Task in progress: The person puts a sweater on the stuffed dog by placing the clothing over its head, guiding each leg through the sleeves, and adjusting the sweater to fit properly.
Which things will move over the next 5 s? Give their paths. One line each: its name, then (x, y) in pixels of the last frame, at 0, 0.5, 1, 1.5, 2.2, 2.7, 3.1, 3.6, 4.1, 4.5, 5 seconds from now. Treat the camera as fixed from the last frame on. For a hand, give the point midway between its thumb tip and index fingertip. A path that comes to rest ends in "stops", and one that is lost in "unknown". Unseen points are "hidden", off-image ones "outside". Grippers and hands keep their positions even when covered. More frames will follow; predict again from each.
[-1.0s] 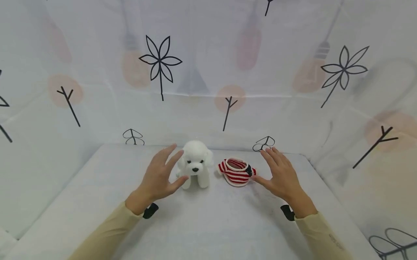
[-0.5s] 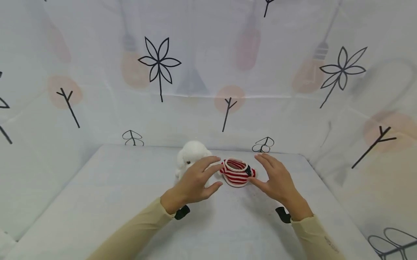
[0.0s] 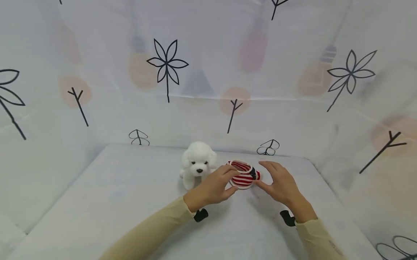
red and white striped sweater: (242, 176) (244, 175) (245, 176) (244, 176) (242, 177) (241, 178) (249, 182) (248, 170) (220, 147) (205, 145) (201, 149)
left hand: (244, 182) (247, 177) (251, 177) (249, 175) (244, 176) (244, 178) (247, 179) (247, 170) (219, 148) (204, 143) (202, 149)
right hand: (263, 173) (264, 175) (262, 176) (257, 173) (252, 181) (251, 180) (259, 176) (260, 165) (233, 145) (218, 141) (212, 148)

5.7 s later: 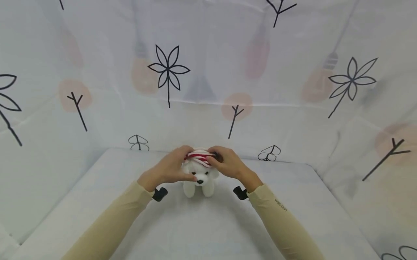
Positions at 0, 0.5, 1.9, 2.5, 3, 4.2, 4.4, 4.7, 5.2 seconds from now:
white stuffed dog: (200, 176) (200, 174) (215, 180) (220, 188) (217, 182) (219, 182) (220, 185) (220, 184) (219, 181)
red and white striped sweater: (201, 158) (203, 161) (216, 166) (219, 176) (215, 173) (217, 167) (217, 173) (218, 177) (217, 170)
left hand: (202, 167) (201, 171) (214, 175) (217, 183) (215, 177) (219, 172) (219, 175) (217, 175) (217, 170)
right hand: (212, 157) (212, 166) (228, 171) (230, 177) (228, 177) (228, 173) (229, 177) (229, 176) (230, 170)

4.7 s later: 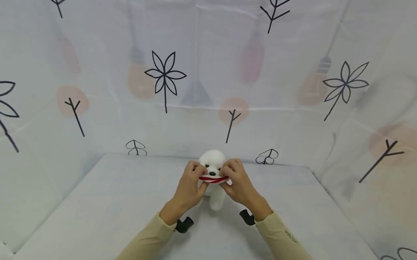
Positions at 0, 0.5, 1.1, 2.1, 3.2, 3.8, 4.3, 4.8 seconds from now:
red and white striped sweater: (214, 180) (213, 173) (212, 179) (213, 175) (220, 174) (218, 171) (216, 169) (215, 168)
left hand: (213, 178) (213, 173) (212, 178) (211, 175) (211, 181) (212, 178) (209, 173) (208, 169)
right hand: (225, 179) (226, 173) (226, 180) (222, 182) (220, 200) (218, 197) (215, 195) (215, 195)

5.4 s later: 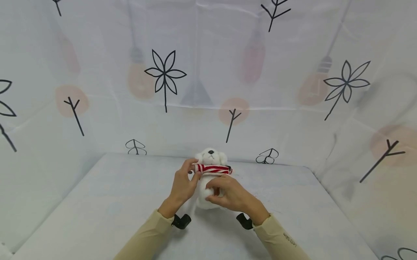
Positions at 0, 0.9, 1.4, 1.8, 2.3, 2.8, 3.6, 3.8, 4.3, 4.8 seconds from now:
white stuffed dog: (208, 182) (212, 183) (211, 183) (212, 185) (214, 193) (213, 194) (213, 200) stops
red and white striped sweater: (212, 170) (212, 172) (209, 174) (210, 177) (212, 179) (211, 181) (212, 184) stops
left hand: (205, 168) (216, 179) (215, 178) (213, 179) (213, 176) (213, 178) (215, 179) (215, 182) (211, 186) (209, 184)
right hand: (213, 196) (218, 185) (217, 181) (218, 184) (220, 188) (222, 187) (219, 183) (220, 187) stops

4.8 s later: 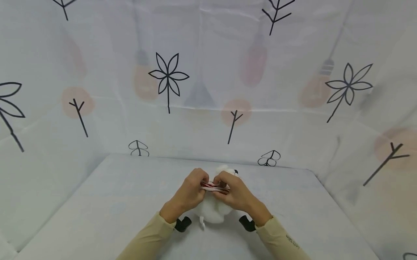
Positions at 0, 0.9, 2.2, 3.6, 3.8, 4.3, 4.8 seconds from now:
white stuffed dog: (214, 201) (215, 203) (221, 208) (219, 204) (217, 204) (211, 200) (211, 199)
red and white striped sweater: (214, 186) (213, 188) (222, 193) (221, 192) (219, 193) (217, 186) (213, 187)
left hand: (210, 185) (217, 188) (222, 190) (218, 184) (218, 185) (213, 177) (210, 178)
right hand: (219, 190) (221, 187) (231, 185) (229, 176) (224, 178) (218, 184) (219, 180)

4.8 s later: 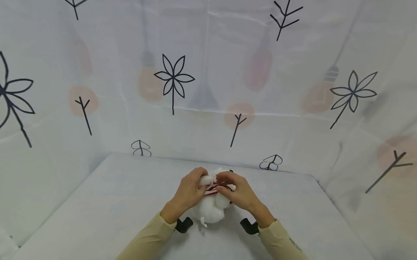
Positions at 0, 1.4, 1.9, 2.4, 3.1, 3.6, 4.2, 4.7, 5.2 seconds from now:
white stuffed dog: (214, 202) (214, 184) (217, 186) (218, 188) (220, 191) (219, 193) (217, 198) stops
red and white striped sweater: (216, 190) (215, 173) (217, 173) (219, 178) (223, 185) (221, 183) (219, 183) (217, 186) (216, 187)
left hand: (213, 181) (217, 182) (222, 191) (224, 196) (223, 196) (222, 188) (220, 181) (222, 182) (220, 190)
right hand: (222, 184) (227, 184) (232, 176) (230, 181) (226, 186) (225, 181) (226, 178) (225, 182) (224, 183)

